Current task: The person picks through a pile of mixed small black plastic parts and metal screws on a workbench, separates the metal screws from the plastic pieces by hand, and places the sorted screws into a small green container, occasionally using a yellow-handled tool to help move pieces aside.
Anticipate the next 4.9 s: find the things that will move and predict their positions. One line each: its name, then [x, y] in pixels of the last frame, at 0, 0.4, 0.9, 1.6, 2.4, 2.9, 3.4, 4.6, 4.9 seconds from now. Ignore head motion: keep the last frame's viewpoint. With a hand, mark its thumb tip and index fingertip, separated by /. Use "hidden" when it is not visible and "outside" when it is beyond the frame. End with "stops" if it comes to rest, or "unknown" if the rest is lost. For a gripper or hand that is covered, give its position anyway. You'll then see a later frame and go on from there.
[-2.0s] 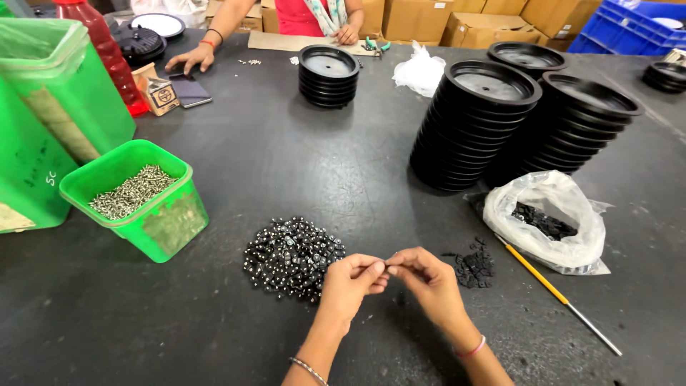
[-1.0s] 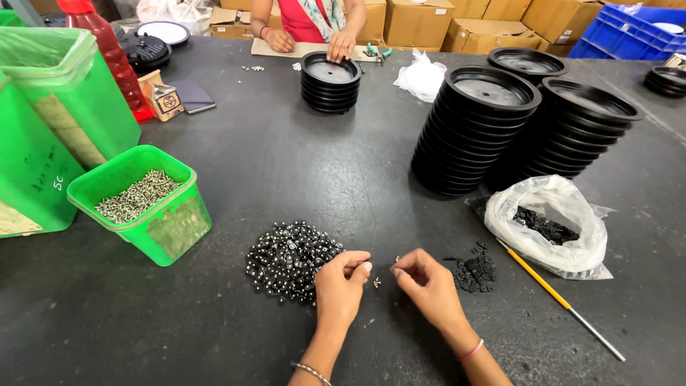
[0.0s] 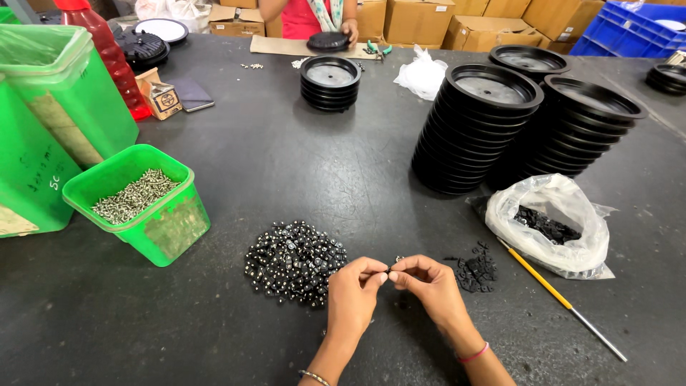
small black plastic clip: [387, 271] [383, 273] [360, 256] [413, 267] [425, 284] [437, 282] hidden hidden hidden
left hand: [382, 274]/[382, 269] [376, 274]/[376, 269] [353, 259]/[355, 255] [413, 275]/[408, 268] [423, 293]/[424, 288] [439, 288]/[439, 284] [370, 247]/[368, 236] [395, 245]/[395, 234] [405, 253]/[404, 244]
right hand: [396, 276]/[396, 269] [392, 278]/[389, 267] [382, 289]/[376, 278] [436, 280]/[432, 272] [437, 289]/[429, 274] [447, 283]/[438, 272] [574, 240]/[572, 230] [419, 272]/[418, 265] [431, 272]/[433, 265]

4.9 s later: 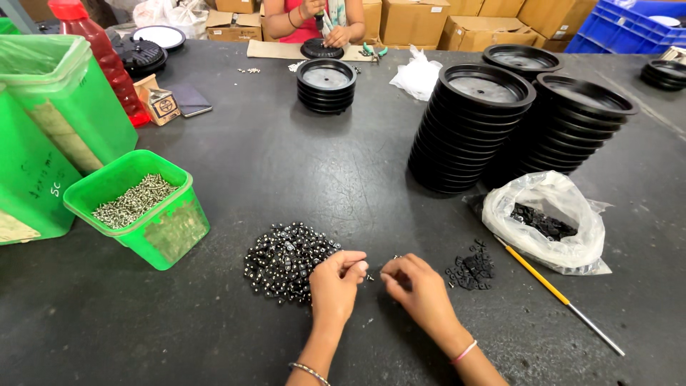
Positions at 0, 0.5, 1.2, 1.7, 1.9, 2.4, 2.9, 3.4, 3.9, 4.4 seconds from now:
small black plastic clip: [364, 259] [380, 265] [386, 267] [362, 248] [372, 254] [391, 262] [396, 268] [399, 270] hidden hidden
left hand: [364, 263]/[364, 254] [376, 269]/[374, 263] [382, 270]/[383, 267] [360, 255]/[361, 251] [370, 260]/[370, 251] [388, 271]/[388, 266] [392, 275]/[392, 270] [396, 272]/[396, 268] [309, 261]/[306, 250] [377, 269]/[373, 258]
right hand: [385, 280]/[387, 272] [388, 273]/[390, 267] [394, 271]/[389, 264] [378, 286]/[378, 277] [385, 280]/[385, 272] [405, 268]/[401, 261] [402, 272]/[401, 265] [406, 273]/[402, 263] [506, 250]/[507, 240] [473, 266]/[477, 260]

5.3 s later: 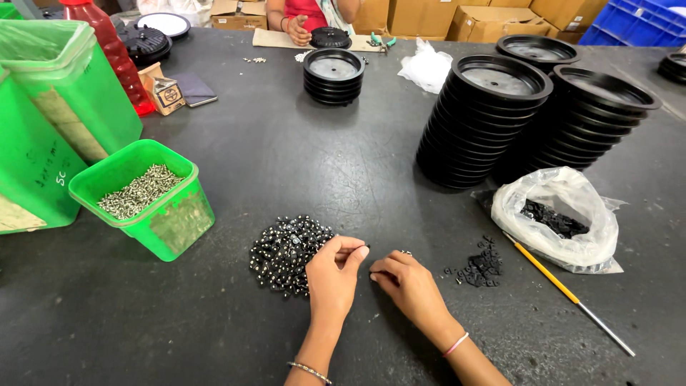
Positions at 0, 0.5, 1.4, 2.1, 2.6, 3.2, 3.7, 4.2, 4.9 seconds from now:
small black plastic clip: [367, 247] [391, 261] [401, 269] [392, 251] [399, 255] [403, 260] [410, 266] stops
left hand: [364, 249]/[359, 247] [386, 267]/[384, 260] [397, 273]/[398, 267] [396, 258]/[397, 250] [403, 264]/[404, 251] [404, 269]/[407, 257] [411, 274]/[413, 266] [411, 272]/[408, 266] [411, 275]/[407, 269]
right hand: [375, 279]/[377, 270] [404, 269]/[402, 263] [410, 274]/[409, 264] [515, 260]/[521, 250] [458, 258]/[456, 248] [438, 265]/[431, 258] [442, 266]/[442, 261] [441, 261]/[435, 256] [431, 270]/[425, 263]

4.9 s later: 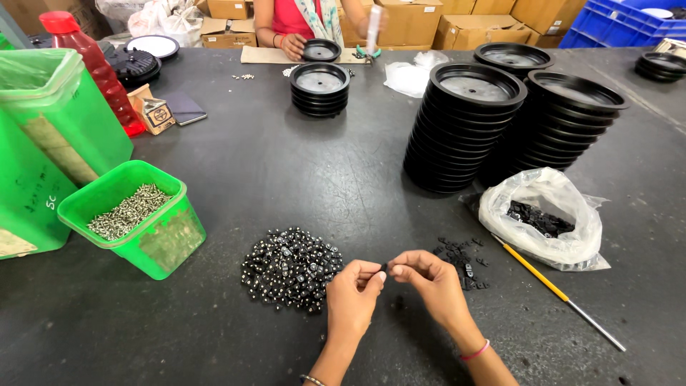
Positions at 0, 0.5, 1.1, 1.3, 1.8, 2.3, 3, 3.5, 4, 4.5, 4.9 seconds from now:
small black plastic clip: [385, 268] [391, 273] [394, 280] hidden hidden hidden hidden hidden hidden hidden hidden
left hand: [382, 275]/[379, 269] [391, 279]/[389, 275] [390, 282]/[390, 279] [346, 264]/[345, 258] [358, 266]/[353, 254] [387, 279]/[384, 272] [390, 278]/[387, 269] [390, 280]/[387, 270] [390, 274]/[388, 267] [391, 281]/[390, 274] [393, 283]/[393, 278]
right hand: [400, 269]/[396, 263] [401, 275]/[400, 267] [399, 279]/[398, 271] [438, 255]/[436, 242] [460, 267]/[458, 258] [448, 274]/[450, 268] [425, 271]/[421, 261] [412, 275]/[413, 271] [406, 276]/[402, 267] [403, 280]/[399, 270] [406, 283]/[400, 272]

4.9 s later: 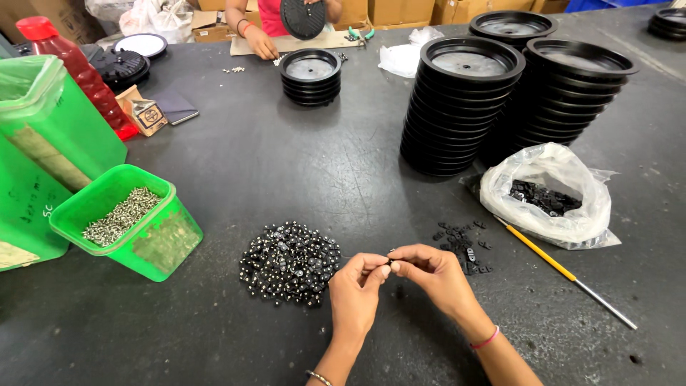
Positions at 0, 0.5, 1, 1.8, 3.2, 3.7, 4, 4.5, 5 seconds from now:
yellow-handled metal screwdriver: [565, 271] [565, 271] [565, 271] [565, 271] [565, 271] [565, 271] [570, 277] [483, 253] [466, 269]
small black plastic clip: [389, 263] [365, 253] [363, 250] [382, 254] [392, 268] [393, 273] [386, 270] [381, 253] [391, 254]
left hand: [384, 268]/[385, 263] [361, 258]/[360, 252] [362, 257]/[366, 250] [382, 261]/[379, 256] [392, 274]/[389, 271] [387, 278]/[392, 274] [381, 275]/[392, 264] [378, 257]/[384, 248] [387, 256]/[391, 250]
right hand: [398, 267]/[393, 256] [411, 252]/[409, 242] [403, 257]/[400, 252] [398, 260]/[396, 254] [403, 272]/[397, 264] [442, 259]/[437, 244] [540, 256]/[546, 253] [456, 258]/[450, 244] [441, 267]/[435, 251]

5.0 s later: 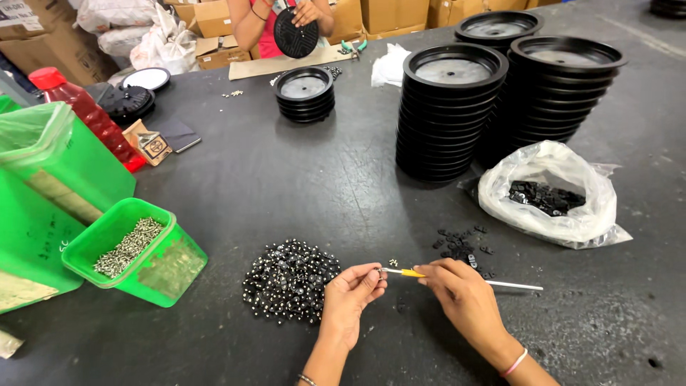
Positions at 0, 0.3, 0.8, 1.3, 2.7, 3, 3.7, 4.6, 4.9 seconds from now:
yellow-handled metal screwdriver: [461, 280] [463, 281] [464, 281] [462, 296] [459, 291] stops
left hand: [375, 273]/[379, 266] [374, 276]/[379, 270] [375, 276]/[379, 271] [382, 283]/[384, 275] stops
right hand: [426, 283]/[419, 267] [424, 288]/[418, 273] [426, 288]/[418, 271] [427, 293]/[423, 284] [423, 297]/[428, 278] [432, 288]/[430, 284] [428, 294]/[432, 287] [432, 294]/[431, 286] [433, 288]/[430, 285]

